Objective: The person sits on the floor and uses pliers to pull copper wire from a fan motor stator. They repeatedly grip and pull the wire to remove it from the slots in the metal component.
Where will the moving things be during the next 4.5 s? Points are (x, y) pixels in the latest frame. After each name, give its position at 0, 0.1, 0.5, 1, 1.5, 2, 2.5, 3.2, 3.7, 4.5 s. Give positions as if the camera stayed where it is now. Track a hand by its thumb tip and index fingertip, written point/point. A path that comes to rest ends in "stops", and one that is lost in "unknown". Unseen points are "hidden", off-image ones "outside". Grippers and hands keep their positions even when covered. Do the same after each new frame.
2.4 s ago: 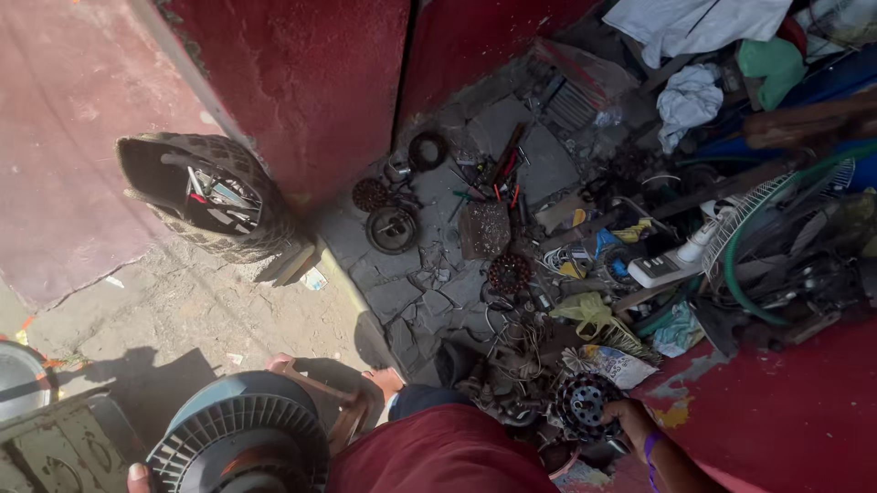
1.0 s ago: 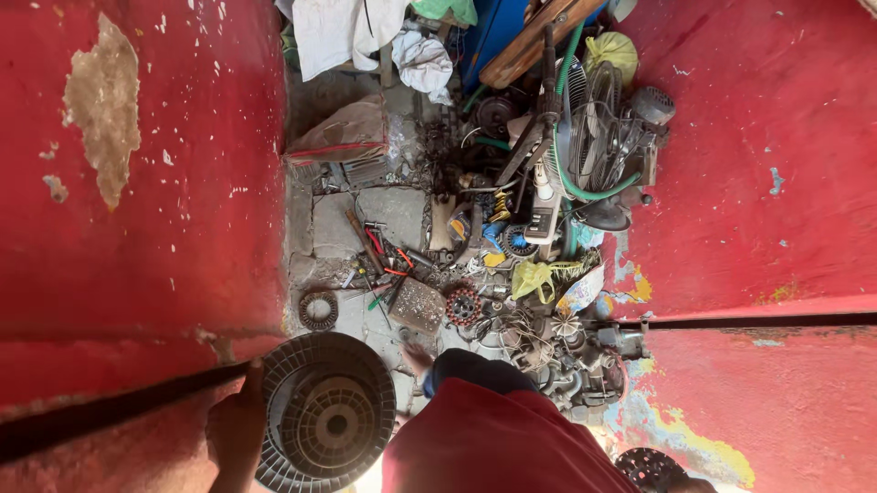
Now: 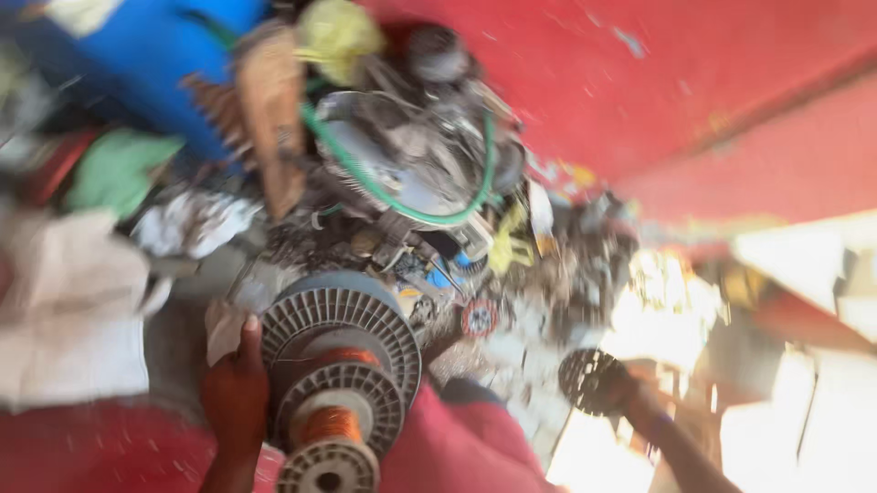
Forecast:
large grey ribbed wire spool stack: (338, 353) (341, 328) (372, 338) (441, 389) (450, 366) (453, 370) (463, 366) (468, 374) stops
small copper wire spool: (329, 452) (320, 419) (321, 398) (414, 401) (430, 378) (432, 375) (454, 367) (473, 373) (354, 355) (387, 368)
dark fan motor stator: (593, 381) (598, 389) outside outside outside (497, 462) (484, 469) (483, 426) (478, 386) (458, 374)
metal motor shaft: hidden hidden hidden outside outside (492, 471) (487, 484) (492, 426) (485, 382) (456, 364)
left hand: (252, 328)/(256, 369) (271, 280)/(260, 320) (372, 259)/(332, 280) (469, 336)/(437, 340) (478, 335)/(452, 331) (477, 336)/(452, 332) (482, 336)/(465, 327) (473, 371)/(480, 365) (362, 353)/(364, 359) (452, 371)/(456, 367)
right hand: (609, 386)/(594, 371) (613, 408)/(601, 390) outside outside outside (489, 464)/(497, 458) (477, 472)/(493, 470) (475, 433)/(476, 433) (474, 394)/(475, 394) (460, 378)/(463, 376)

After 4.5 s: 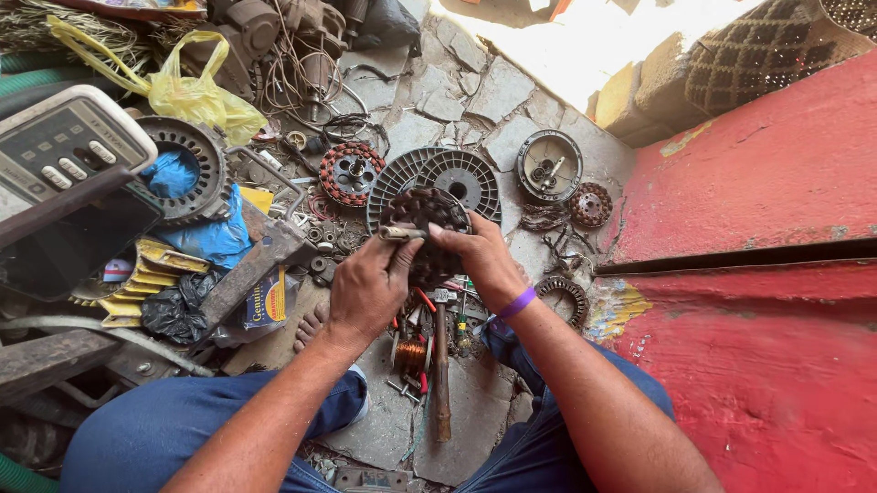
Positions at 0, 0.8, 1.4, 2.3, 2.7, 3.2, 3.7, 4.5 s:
large grey ribbed wire spool stack: (436, 203) (436, 203) (436, 203) (436, 203) (436, 203) (426, 218) (441, 221) (440, 217)
dark fan motor stator: (426, 233) (390, 261) (416, 208) (462, 185) (463, 183) (450, 197) (454, 195) (463, 194)
metal motor shaft: (404, 234) (417, 259) (559, 237) hidden hidden hidden hidden hidden
orange-handled pliers: (412, 301) (412, 301) (412, 301) (412, 301) (417, 305) (484, 369) (451, 382) (446, 278)
left hand: (418, 245)/(413, 234) (361, 246)/(391, 231) (390, 181)/(397, 173) (447, 165)/(442, 145) (436, 189)/(435, 154) (456, 177)/(442, 157) (439, 149)/(438, 141) (462, 191)/(468, 145)
right hand: (436, 229)/(433, 221) (419, 260)/(419, 254) (575, 243)/(580, 243) (415, 324)/(418, 303) (421, 319)/(425, 316) (506, 395)/(501, 342) (495, 400)/(492, 360) (478, 306)/(468, 290)

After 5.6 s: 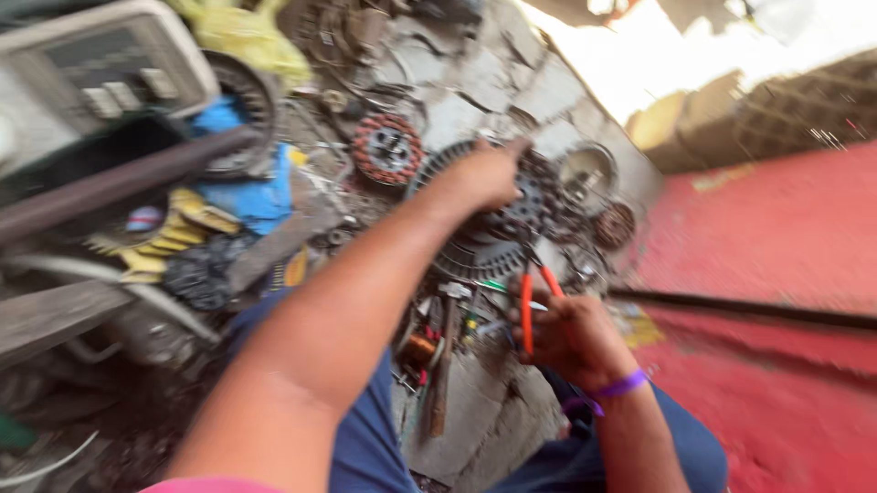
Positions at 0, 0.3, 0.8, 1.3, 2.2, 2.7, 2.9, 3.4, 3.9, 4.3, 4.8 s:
dark fan motor stator: (518, 196) (515, 191) (502, 206) (501, 206) (500, 203) (500, 202) (502, 199) (512, 206) (520, 204) (508, 209) (508, 199)
orange-handled pliers: (534, 285) (534, 280) (532, 299) (525, 295) (519, 291) (522, 298) (528, 288) (533, 298) (546, 288) (524, 285) (523, 285)
left hand: (511, 194)/(522, 137) (515, 191)/(527, 132) (480, 215)/(499, 148) (512, 211)/(503, 149) (510, 211)/(504, 145) (513, 210)/(510, 143) (515, 208)/(513, 142) (519, 207)/(515, 153) (522, 208)/(517, 163) (519, 207)/(527, 171) (510, 210)/(513, 147)
right hand: (544, 311)/(515, 287) (541, 316)/(510, 287) (546, 324)/(513, 302) (529, 336)/(506, 301) (505, 304)/(492, 314) (516, 298)/(495, 314) (521, 285)/(504, 310) (532, 292)/(517, 307) (547, 258)/(517, 299) (515, 292)/(530, 312) (502, 296)/(513, 315)

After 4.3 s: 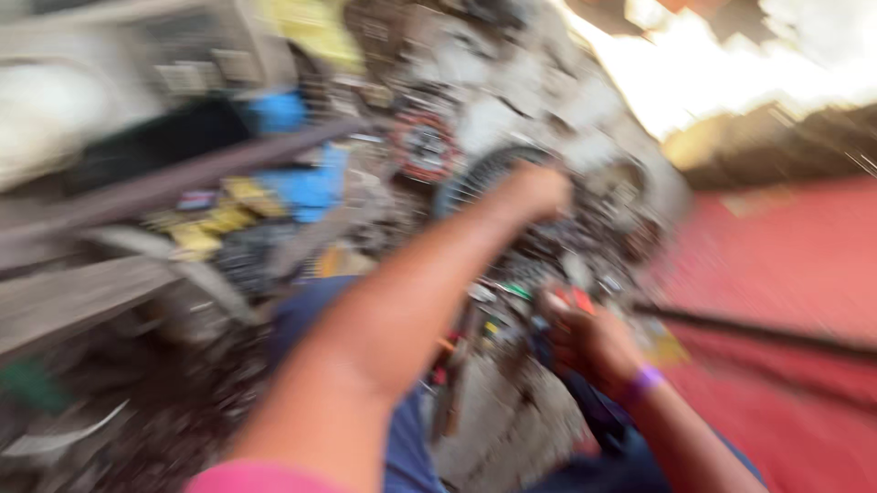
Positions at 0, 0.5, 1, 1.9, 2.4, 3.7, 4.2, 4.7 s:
large grey ribbed wire spool stack: (504, 219) (520, 209) (522, 214) (524, 213) (514, 216) (523, 215) stops
orange-handled pliers: (569, 299) (566, 298) (566, 294) (593, 300) (602, 305) (590, 301) stops
left hand: (563, 218)/(574, 183) (557, 221)/(566, 157) (563, 222)/(570, 159) (547, 215)/(597, 171) (561, 216)/(600, 173) (561, 223)/(602, 176) (568, 227)/(610, 181) (564, 224)/(613, 182)
right hand: (556, 304)/(570, 326) (543, 307)/(552, 327) (545, 299)/(548, 319) (588, 306)/(572, 319) (597, 309)/(586, 328) (580, 309)/(580, 328) (586, 315)/(588, 341) (593, 310)/(577, 329)

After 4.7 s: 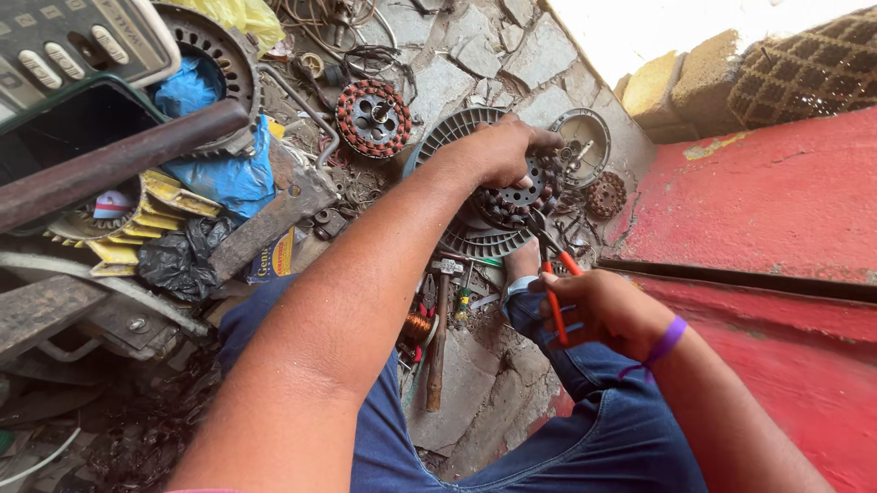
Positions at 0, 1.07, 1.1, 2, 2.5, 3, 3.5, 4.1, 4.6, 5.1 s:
large grey ribbed wire spool stack: (480, 185) (481, 182) (482, 182) (481, 183) (489, 189) (488, 185) (487, 187) (498, 192) (499, 185) (493, 183)
orange-handled pliers: (555, 267) (551, 277) (551, 275) (547, 258) (539, 262) (551, 255) (545, 249) (548, 305) (560, 268) (567, 263)
left hand: (519, 190)/(564, 140) (533, 184)/(522, 121) (533, 184)/(523, 121) (526, 184)/(525, 123) (531, 178)/(528, 120) (525, 182)/(529, 119) (526, 177)/(528, 119) (529, 174)/(554, 126) (560, 134)/(538, 127) (565, 133)/(543, 127)
right hand: (553, 276)/(540, 297) (548, 287)/(535, 304) (547, 283)/(534, 302) (533, 273)/(540, 288) (522, 272)/(524, 286) (536, 262)/(534, 277) (528, 263)/(536, 281) (538, 347)/(522, 315) (549, 306)/(541, 272) (567, 280)/(555, 274)

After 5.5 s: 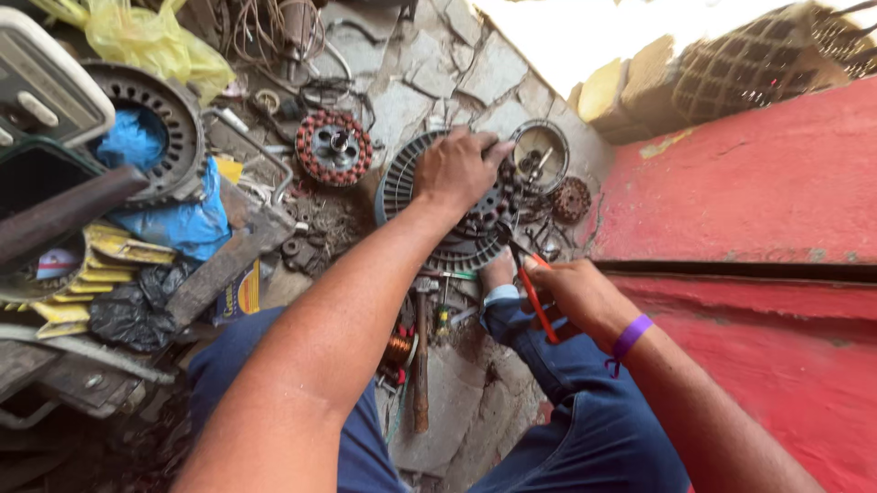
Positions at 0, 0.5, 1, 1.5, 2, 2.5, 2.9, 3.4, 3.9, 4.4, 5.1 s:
large grey ribbed wire spool stack: (448, 200) (447, 197) (454, 203) (455, 203) (458, 205) (465, 209) (466, 209) (464, 210) (467, 207) (467, 209) (472, 225)
dark fan motor stator: (478, 193) (480, 190) (472, 192) (478, 191) (474, 192) (482, 197) (490, 197) (488, 197) (496, 195) (495, 194) (505, 212)
orange-handled pliers: (529, 274) (531, 271) (525, 257) (508, 266) (519, 257) (515, 291) (534, 275) (533, 257) (530, 268) (535, 255) (547, 290)
left hand: (508, 147)/(490, 143) (511, 146)/(492, 141) (504, 146)/(486, 143) (507, 152)/(492, 147) (514, 157)/(493, 146) (528, 173)/(514, 163) (543, 177)/(495, 157) (540, 176)/(497, 158) (545, 178)/(504, 162) (551, 185)/(515, 155) (538, 144)/(498, 175)
right hand: (530, 260)/(524, 294) (526, 255)/(523, 291) (509, 257)/(526, 299) (499, 279)/(507, 290) (501, 262)/(514, 297) (507, 301)/(506, 323) (525, 287)/(521, 306) (522, 291)/(519, 296) (515, 280)/(521, 283) (518, 271)/(529, 295) (544, 303)/(526, 314)

